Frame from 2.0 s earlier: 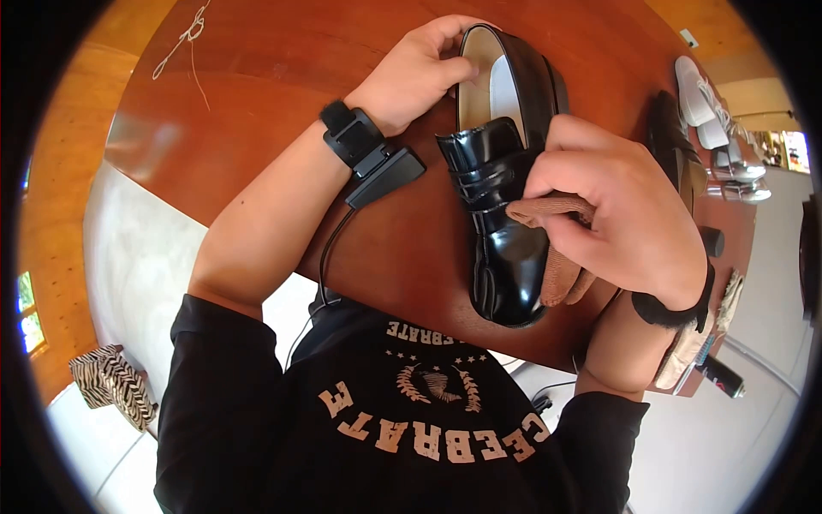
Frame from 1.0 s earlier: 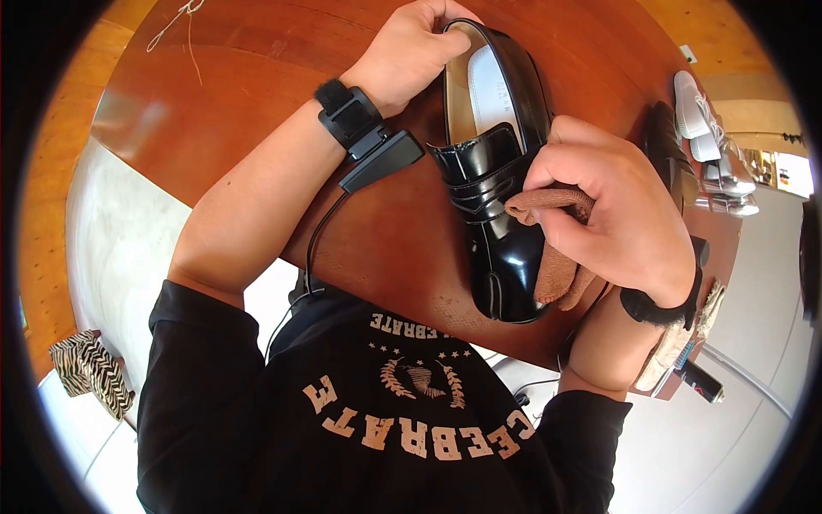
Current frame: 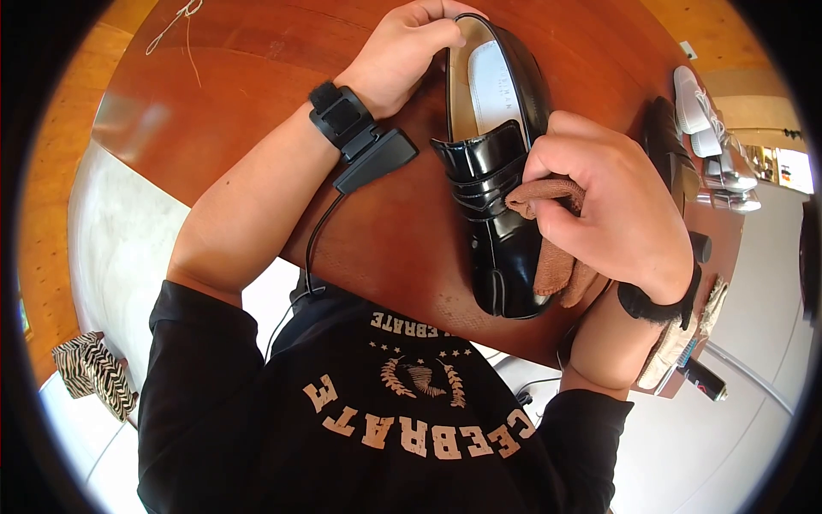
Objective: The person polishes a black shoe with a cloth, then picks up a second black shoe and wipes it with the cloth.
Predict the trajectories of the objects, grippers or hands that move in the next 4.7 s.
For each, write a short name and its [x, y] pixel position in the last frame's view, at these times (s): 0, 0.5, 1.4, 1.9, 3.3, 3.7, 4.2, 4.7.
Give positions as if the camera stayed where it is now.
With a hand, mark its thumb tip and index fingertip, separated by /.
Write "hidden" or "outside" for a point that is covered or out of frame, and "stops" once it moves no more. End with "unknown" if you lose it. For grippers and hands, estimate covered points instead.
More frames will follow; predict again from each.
black leather loafer: [495, 170] [494, 170] [476, 166] [475, 167] [474, 106] [474, 103] [472, 100] [462, 90]
brown polishing cloth: [552, 242] [552, 244] [523, 248] [522, 250] [513, 283] [514, 283] [513, 284] [504, 279]
left hand: [451, 37]/[478, 22] [448, 41]/[483, 21] [446, 33]/[467, 22] [432, 39]/[467, 21] [444, 37]/[457, 24] [444, 36]/[459, 23] [443, 36]/[457, 23] [438, 36]/[452, 25]
right hand: [552, 200]/[545, 185] [553, 199]/[546, 183] [520, 194]/[518, 177] [517, 191]/[516, 177] [494, 201]/[500, 197] [496, 199]/[503, 200] [494, 207]/[501, 202] [488, 203]/[493, 196]

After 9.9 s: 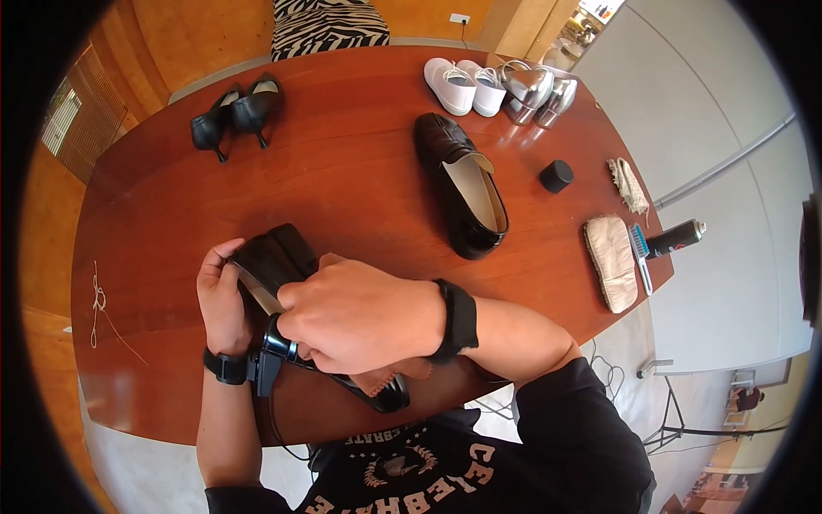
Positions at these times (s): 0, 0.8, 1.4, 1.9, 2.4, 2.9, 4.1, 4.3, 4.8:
black leather loafer: [285, 275] [317, 346] [323, 350] [316, 342] [316, 349] [309, 352] [308, 330] [314, 348] [309, 337]
brown polishing cloth: [375, 378] [340, 230] [346, 239] [400, 343] [305, 329] [275, 327] [283, 297] [299, 321] [286, 306]
right hand: [321, 346]/[320, 334] [315, 308]/[316, 308] [331, 320]/[333, 321] [309, 309]/[310, 304] [323, 322]/[323, 321] [292, 323]/[292, 309] [318, 305]/[316, 297] [332, 325]/[326, 317] [319, 320]/[322, 312]

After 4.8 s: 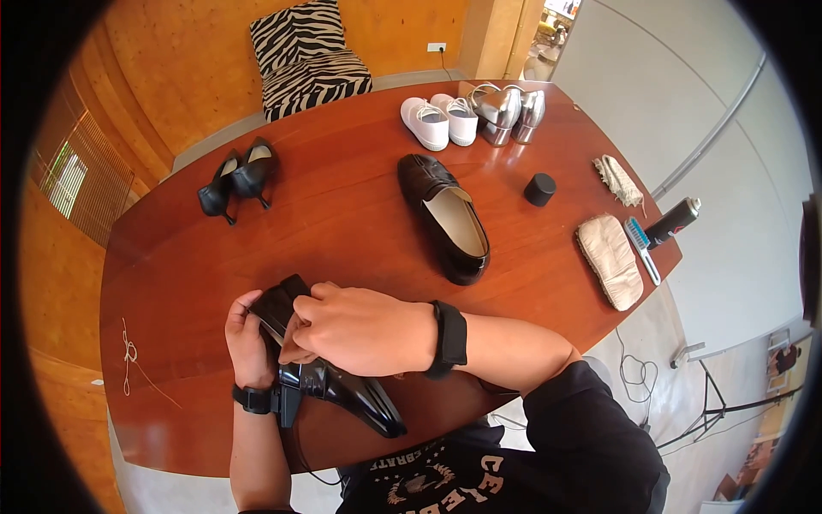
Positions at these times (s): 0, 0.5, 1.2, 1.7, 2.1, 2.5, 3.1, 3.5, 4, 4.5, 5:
black leather loafer: [326, 373] [324, 369] [330, 385] [335, 352] [338, 354] [337, 355] [339, 359] [319, 363] [336, 371] [332, 366] [317, 320]
brown polishing cloth: [297, 344] [286, 334] [303, 364] [286, 318] [320, 336] [283, 313] [325, 336] [309, 325] [298, 326] [302, 328] [317, 267]
left hand: [259, 311]/[259, 294] [256, 308]/[258, 293] [260, 312]/[262, 291] [264, 308]/[266, 290] [263, 306]/[265, 288] [264, 304]/[266, 288] [261, 311]/[262, 287] [240, 307]/[235, 289] [246, 378]/[244, 364] [300, 373]/[296, 364] [292, 318]/[291, 311]
right hand: [325, 354]/[328, 347] [312, 339]/[311, 330] [322, 362]/[317, 352] [301, 316]/[273, 299] [338, 334]/[316, 327] [295, 303]/[279, 285] [344, 331]/[307, 317] [331, 326]/[315, 310] [327, 331]/[325, 324] [328, 329]/[332, 325] [334, 268]/[330, 245]

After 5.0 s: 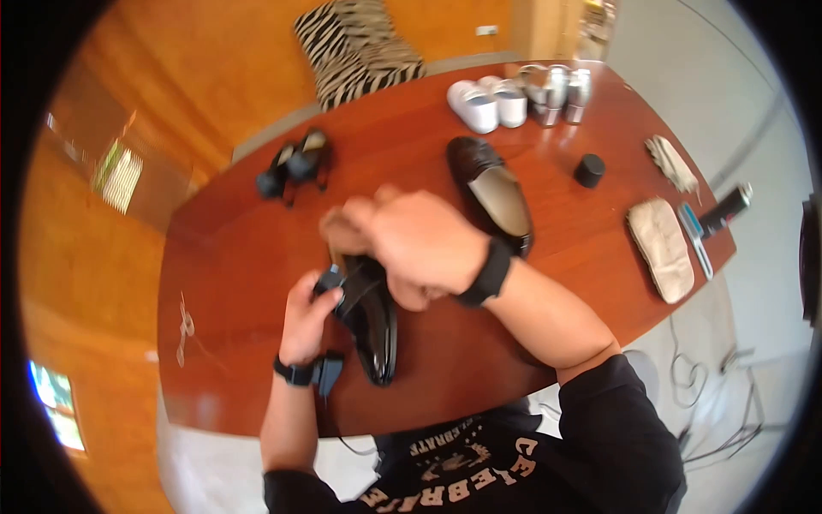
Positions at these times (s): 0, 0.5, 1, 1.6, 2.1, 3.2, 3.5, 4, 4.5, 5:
black leather loafer: [362, 293] [355, 300] [360, 308] [357, 319] [354, 294] stops
brown polishing cloth: [360, 242] [343, 251] [354, 294] [359, 303] [357, 328] [377, 268] [354, 254] [363, 262] [368, 259] [370, 240]
right hand: [375, 243]/[372, 222] [358, 263]/[330, 233] [387, 282]/[336, 284] [399, 284]/[352, 297] [396, 302]/[352, 316] [406, 256]/[364, 260] [379, 249]/[338, 235] [391, 264]/[353, 255] [390, 262]/[355, 253] [389, 234]/[353, 216]

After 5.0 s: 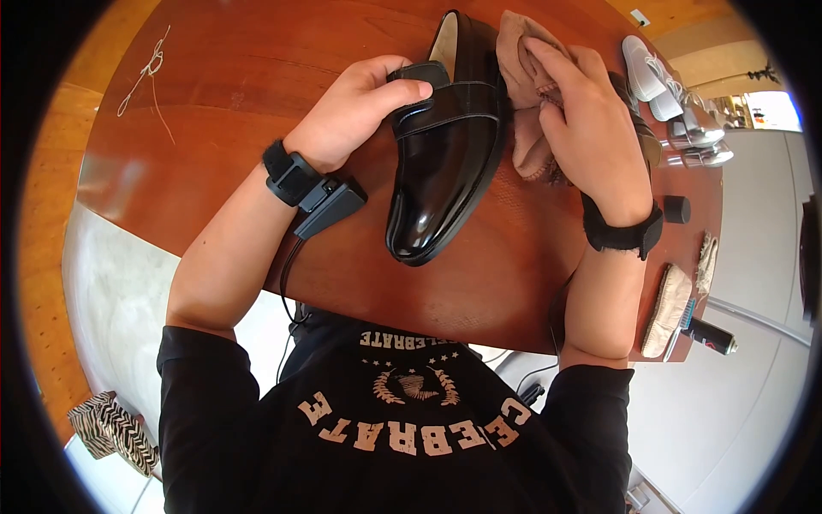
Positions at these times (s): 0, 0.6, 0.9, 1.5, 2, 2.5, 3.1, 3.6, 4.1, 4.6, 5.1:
black leather loafer: [452, 134] [452, 133] [437, 155] [430, 155] [454, 108] [451, 137] [428, 154] [441, 148] [454, 139] [456, 128] [455, 125]
brown polishing cloth: [529, 85] [520, 96] [479, 132] [477, 131] [453, 153] [439, 202] [491, 157] [500, 139] [535, 119] [451, 184] [425, 196]
right hand: [559, 102]/[536, 45] [545, 120]/[511, 74] [543, 178]/[478, 126] [531, 179]/[486, 140] [505, 190]/[473, 165] [500, 217]/[471, 203] [562, 207]/[502, 176] [556, 197]/[495, 161] [585, 167]/[537, 126] [494, 227]/[483, 213] [445, 254]/[459, 252]

